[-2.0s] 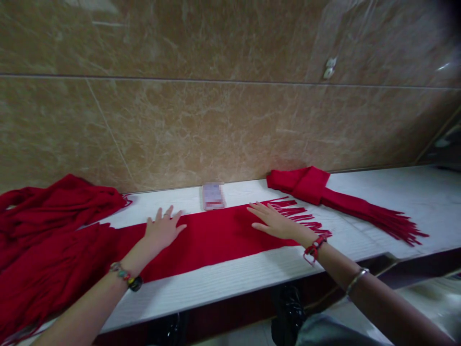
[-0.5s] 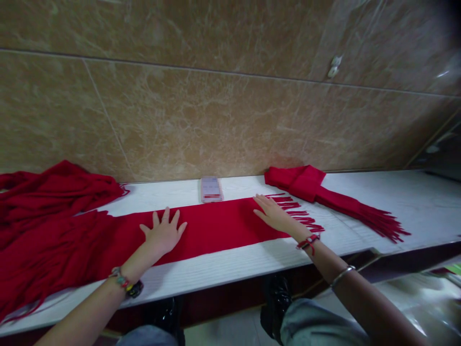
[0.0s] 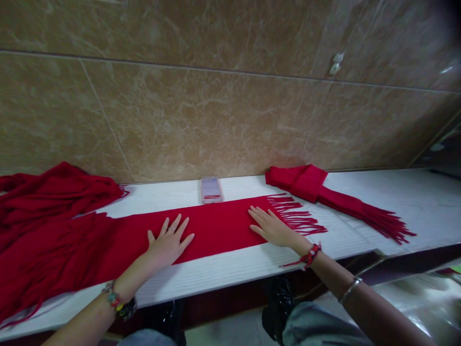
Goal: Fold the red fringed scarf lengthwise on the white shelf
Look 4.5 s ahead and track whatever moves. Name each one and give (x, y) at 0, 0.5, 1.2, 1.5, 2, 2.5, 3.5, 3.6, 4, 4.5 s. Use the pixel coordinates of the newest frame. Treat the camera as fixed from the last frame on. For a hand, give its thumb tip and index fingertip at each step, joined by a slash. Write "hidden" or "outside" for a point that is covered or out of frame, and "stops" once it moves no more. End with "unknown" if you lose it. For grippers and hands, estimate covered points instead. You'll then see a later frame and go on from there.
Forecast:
red fringed scarf: (183, 234) (183, 234) (183, 234) (173, 238) (177, 240) (181, 249) (180, 244) (182, 243) (174, 242) (179, 240)
left hand: (189, 233)/(187, 218) (206, 224)/(203, 210) (163, 214)/(160, 207) (164, 217)/(165, 214) (150, 220)/(148, 219) (141, 260)/(141, 260) (158, 258)/(162, 257) (171, 256)/(172, 258) (229, 236)/(228, 220) (226, 240)/(221, 222)
right hand: (253, 227)/(248, 213) (223, 216)/(220, 202) (257, 202)/(254, 193) (253, 202)/(248, 197) (270, 200)/(267, 202) (288, 226)/(284, 230) (293, 225)/(279, 226) (294, 227)/(279, 226) (233, 236)/(230, 218) (288, 217)/(283, 208)

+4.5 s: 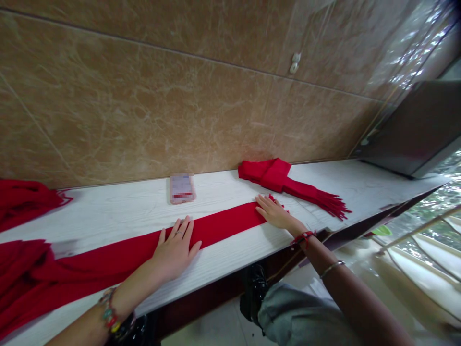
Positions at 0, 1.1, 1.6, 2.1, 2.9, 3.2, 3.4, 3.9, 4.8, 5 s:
red fringed scarf: (140, 251) (140, 251) (146, 249) (145, 248) (149, 246) (147, 248) (148, 248) (144, 250) (130, 247) (130, 247)
left hand: (198, 242)/(192, 223) (222, 228)/(223, 213) stops
right hand: (259, 210)/(254, 202) (250, 202)/(246, 202) (268, 197)/(263, 195) (269, 198)/(268, 199) (269, 202)/(264, 204) (281, 208)/(278, 208) (282, 204)/(276, 204) (283, 203)/(278, 204) (229, 218)/(223, 208) (231, 213)/(226, 204)

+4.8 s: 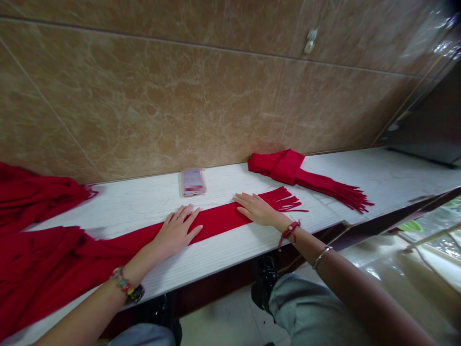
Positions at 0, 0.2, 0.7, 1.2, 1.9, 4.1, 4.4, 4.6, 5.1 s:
left hand: (200, 227)/(198, 211) (204, 223)/(203, 207) (200, 220)/(203, 207) (195, 227)/(190, 211) (203, 222)/(198, 206) outside (23, 247)/(43, 222) (67, 248)/(105, 227) (12, 264)/(44, 252)
right hand: (239, 210)/(232, 200) (241, 205)/(235, 196) (229, 204)/(224, 193) (247, 206)/(239, 198) (235, 210)/(229, 199) (181, 231)/(173, 220) (182, 230)/(174, 219) (182, 230)/(173, 222) (184, 232)/(174, 231)

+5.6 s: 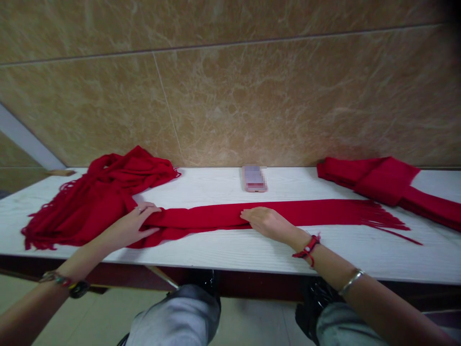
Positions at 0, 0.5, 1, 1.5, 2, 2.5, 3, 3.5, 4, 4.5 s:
red fringed scarf: (213, 217) (213, 217) (214, 217) (214, 218) (203, 216) stops
left hand: (157, 224)/(159, 213) (137, 213)/(144, 202) (127, 226)/(135, 222) (123, 228)/(138, 227) (214, 222)/(220, 211) (228, 219)/(228, 205) (233, 217)/(228, 202) (247, 217)/(242, 201) (255, 225)/(250, 207) (239, 219)/(233, 203)
right hand: (249, 222)/(239, 219) (251, 222)/(239, 219) (253, 223)/(242, 220) (256, 224)/(241, 222) (252, 233)/(237, 223) (254, 223)/(246, 207) (304, 214)/(294, 206) (313, 204)/(308, 191) (283, 219)/(276, 204) (251, 220)/(246, 205)

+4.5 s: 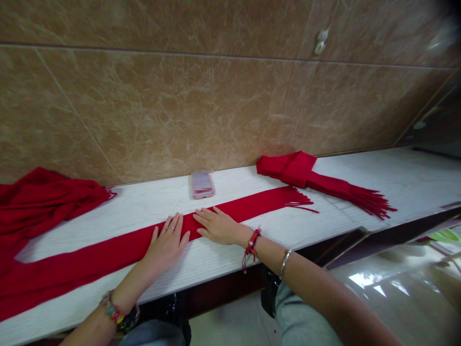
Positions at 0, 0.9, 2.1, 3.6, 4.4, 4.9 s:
red fringed scarf: (151, 239) (151, 239) (151, 239) (160, 239) (167, 235) (178, 231)
left hand: (186, 234)/(181, 217) (202, 230)/(192, 214) (168, 238)/(167, 223) (197, 216)/(195, 217) (204, 213)/(204, 214) (213, 209)/(215, 209)
right hand: (197, 232)/(193, 216) (223, 210)/(219, 198) (199, 232)/(193, 217) (201, 238)/(195, 238) (209, 232)/(208, 233) (220, 229)/(217, 231)

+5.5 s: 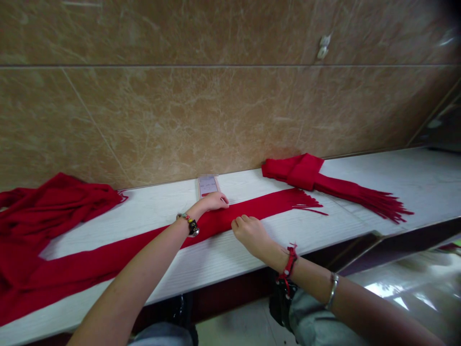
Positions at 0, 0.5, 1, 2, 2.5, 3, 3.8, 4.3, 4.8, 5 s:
red fringed scarf: (184, 236) (183, 236) (223, 210) (205, 219) (193, 224) (173, 229) stops
left hand: (227, 208)/(228, 206) (225, 207)/(223, 208) (262, 170)/(261, 171) (264, 210)/(265, 197) (250, 219)/(251, 199) (204, 227)/(226, 218) (204, 220)/(213, 220) (205, 222)/(213, 221) (207, 223)/(214, 225) (207, 224)/(214, 225)
right hand: (240, 229)/(236, 230) (231, 228)/(229, 230) (278, 188)/(270, 185) (281, 199)/(272, 196) (273, 207)/(270, 201) (249, 217)/(245, 205) (261, 218)/(247, 213) (261, 216)/(253, 214) stops

